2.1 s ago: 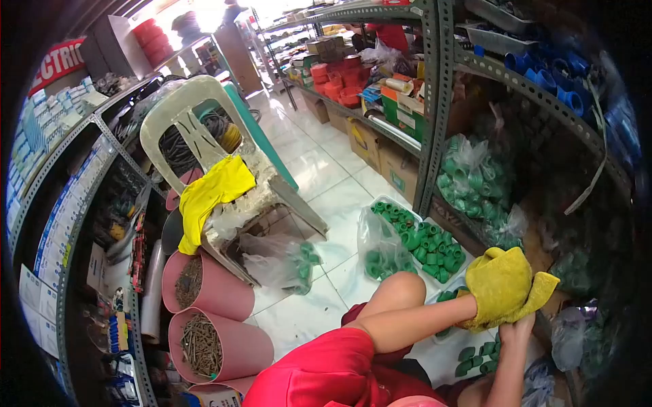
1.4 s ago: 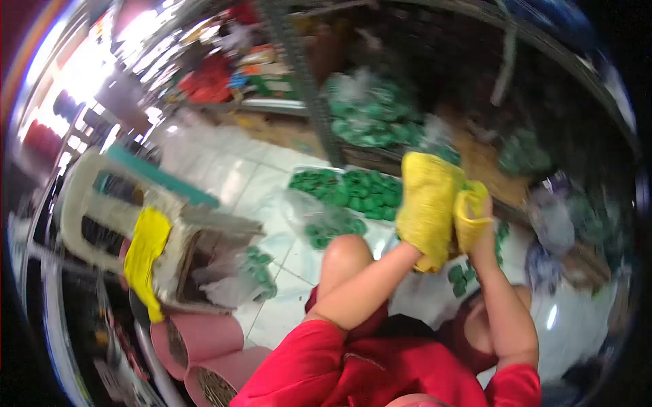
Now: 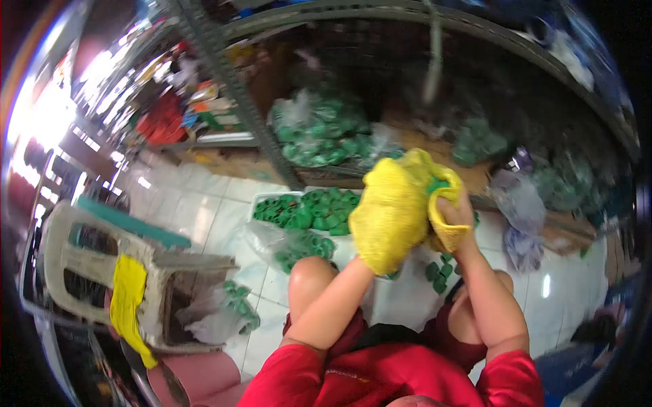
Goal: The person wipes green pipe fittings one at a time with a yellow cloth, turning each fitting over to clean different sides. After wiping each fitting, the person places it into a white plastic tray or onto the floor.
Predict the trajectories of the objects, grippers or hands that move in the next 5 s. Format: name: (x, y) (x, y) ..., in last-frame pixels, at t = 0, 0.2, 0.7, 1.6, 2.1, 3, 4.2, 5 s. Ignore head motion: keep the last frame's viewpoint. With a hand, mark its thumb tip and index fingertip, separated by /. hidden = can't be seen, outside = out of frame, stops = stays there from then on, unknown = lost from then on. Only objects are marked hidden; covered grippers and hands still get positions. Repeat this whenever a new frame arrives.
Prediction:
yellow cloth: (401, 209) (408, 208) (406, 209) (404, 208) (415, 211) (419, 221) stops
green elbow pipe fitting: (437, 186) hidden hidden hidden (442, 193) (443, 198) (432, 185) (434, 194)
left hand: (426, 212)/(417, 182) (427, 220)/(426, 188) (419, 213)/(420, 189) (427, 212)/(426, 187) (403, 219)/(426, 212) (420, 222)/(425, 211) (450, 214)/(456, 194) (418, 214)/(421, 203)
right hand: (438, 197)/(438, 174) (444, 191)/(441, 179) (445, 196)/(434, 187) (442, 194)/(442, 175) (466, 181)/(449, 174) (450, 193)/(446, 176) (468, 183)/(452, 174) (448, 183)/(442, 176)

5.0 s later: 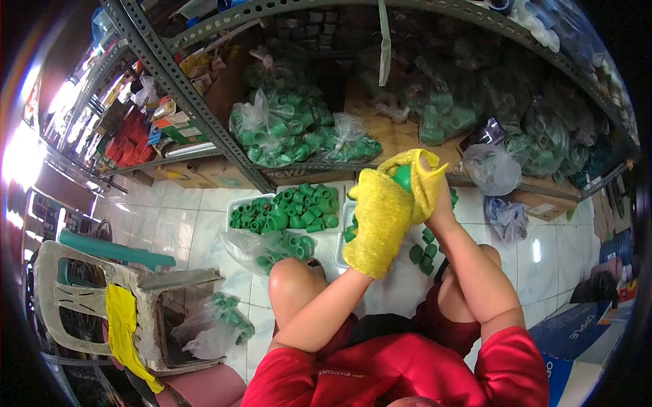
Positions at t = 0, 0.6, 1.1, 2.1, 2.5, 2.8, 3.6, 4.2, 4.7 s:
yellow cloth: (389, 212) (360, 209) (352, 204) (349, 202) (364, 210) (357, 208) (343, 202) (355, 205) (350, 207)
green elbow pipe fitting: (402, 178) (374, 170) (387, 174) (393, 180) (404, 182) (389, 183) (381, 184) (387, 167) (384, 171)
left hand: (387, 201)/(390, 189) (350, 166)/(371, 166) (374, 198)/(375, 181) (375, 202)/(366, 180) (366, 194)/(383, 190) (382, 203)/(374, 186) (355, 177)/(365, 171) (362, 176)/(366, 165) (359, 172)/(369, 164)
right hand: (415, 165)/(408, 159) (421, 164)/(417, 145) (393, 191)/(384, 183) (393, 197)/(398, 163) (421, 165)/(394, 182) (388, 198)/(388, 176) (392, 193)/(377, 177) (392, 188)/(394, 155) (387, 192)/(387, 160)

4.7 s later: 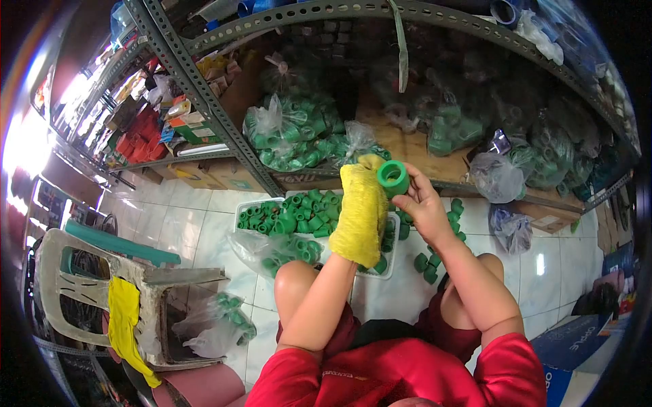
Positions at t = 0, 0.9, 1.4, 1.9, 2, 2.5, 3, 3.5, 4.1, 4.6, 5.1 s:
green elbow pipe fitting: (393, 178) (412, 171) (404, 174) (395, 186) (398, 184) (390, 194) (399, 187) (388, 189) (387, 189) (395, 187) (396, 184)
left hand: (369, 178)/(379, 171) (380, 195)/(379, 178) (380, 179)/(383, 173) (362, 174)/(385, 177) (365, 181)/(384, 183) (360, 180)/(384, 175) (359, 193)/(371, 184) (365, 182)/(380, 173) (356, 181)/(371, 178) (378, 194)/(379, 187) (362, 184)/(381, 179)
right hand: (396, 198)/(396, 167) (432, 166)/(410, 156) (422, 170)/(405, 168) (400, 202)/(399, 167) (399, 202)/(397, 173) (392, 211)/(385, 184) (407, 188)/(395, 181) (395, 205)/(391, 169) (397, 207)/(388, 173) (406, 184)/(397, 186) (399, 202)/(398, 171)

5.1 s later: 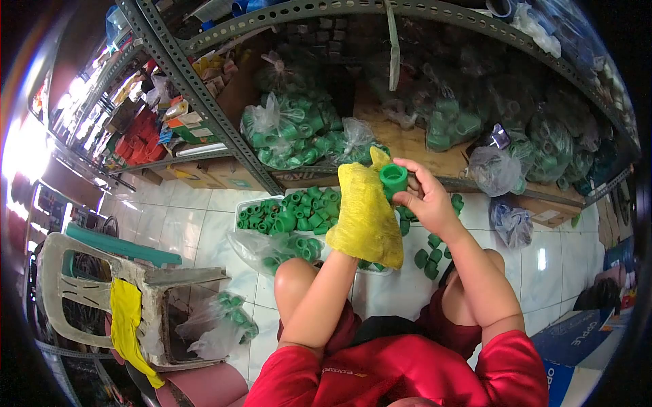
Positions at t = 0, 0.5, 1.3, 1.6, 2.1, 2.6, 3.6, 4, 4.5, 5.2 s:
yellow cloth: (364, 213) (351, 201) (348, 205) (352, 205) (350, 204) (354, 206) (354, 210) (349, 203) (361, 216) (321, 199)
green elbow pipe fitting: (393, 180) (392, 190) (414, 178) (412, 171) (411, 168) (415, 171) (391, 190) (387, 180) (388, 191) (401, 175)
left hand: (360, 180)/(378, 175) (357, 187)/(368, 180) (360, 174)/(369, 173) (387, 189)/(374, 181) (372, 176)/(372, 168) (369, 176)/(378, 172) (375, 184)/(377, 176) (354, 183)/(369, 177) (363, 180)/(378, 174) (342, 173)/(344, 173)
right hand: (397, 197)/(395, 166) (407, 186)/(390, 178) (411, 199)/(414, 157) (410, 195)/(414, 154) (437, 159)/(409, 152) (442, 154)/(415, 150) (393, 206)/(388, 174) (406, 180)/(400, 181) (392, 206)/(390, 164) (406, 179)/(403, 162)

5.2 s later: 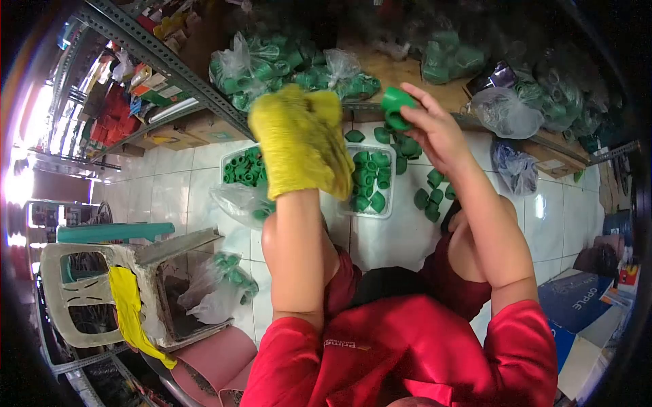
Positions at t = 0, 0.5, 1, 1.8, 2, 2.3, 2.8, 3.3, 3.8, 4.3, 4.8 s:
yellow cloth: (301, 140) (251, 155) (284, 146) (294, 146) (295, 147) (295, 146) (294, 149) (292, 150) (290, 146) (318, 142) (356, 153)
green elbow pipe fitting: (397, 107) (378, 201) stops
green elbow pipe fitting: (432, 213) (432, 213) (432, 213) (413, 187) (409, 183) (409, 183) (409, 183) (405, 196) (401, 173) (339, 92) (330, 127)
green elbow pipe fitting: (421, 199) (421, 195) (421, 194) (401, 182) (401, 182) (401, 182) (401, 182) (401, 182) (401, 182) (401, 182) hidden
green elbow pipe fitting: (436, 196) (436, 196) (436, 196) (422, 182) (415, 179) (415, 179) (415, 179) (415, 179) (415, 179) (415, 179) hidden
left hand: (323, 107)/(326, 107) (263, 127)/(256, 121) (297, 119)/(290, 112) (303, 130)/(298, 122) (306, 133)/(300, 123) (306, 138)/(300, 129) (301, 141)/(296, 130) (301, 138)/(295, 126) (302, 136)/(293, 121) (335, 137)/(329, 119) (300, 106)/(348, 99)
right hand: (405, 110)/(398, 91) (381, 199)/(387, 188) (411, 196)/(414, 193) (428, 198)/(425, 193) (440, 202)/(441, 198) (447, 186)/(450, 184) (416, 196)/(422, 196) (405, 205)/(416, 201) (407, 177)/(408, 175) (375, 106)/(372, 64) (379, 149)/(376, 145)

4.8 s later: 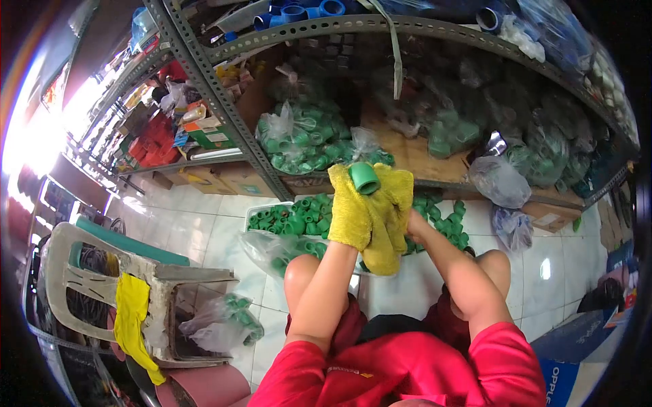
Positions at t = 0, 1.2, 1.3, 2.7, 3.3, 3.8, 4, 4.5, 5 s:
yellow cloth: (372, 212) (383, 205) (372, 204) (372, 212) (386, 206) (383, 211) (379, 211) (382, 211) (370, 209)
green elbow pipe fitting: (364, 178) (404, 171) (393, 167) hidden (405, 181) (413, 190) (401, 178) (420, 187) (390, 170)
left hand: (337, 169)/(371, 168) (399, 205)/(392, 184) (383, 195)/(384, 180) (375, 194)/(379, 181) (376, 180)/(392, 176) (375, 195)/(388, 189) (368, 192)/(382, 185) (391, 200)/(394, 191) (382, 182)/(386, 176)
right hand: (390, 212)/(387, 209) (421, 163)/(406, 161) (405, 172)/(398, 165) (389, 192)/(396, 171) (413, 170)/(395, 165) (415, 165)/(398, 169) (409, 171)/(402, 170) (408, 171)/(393, 176) (408, 177)/(415, 163)

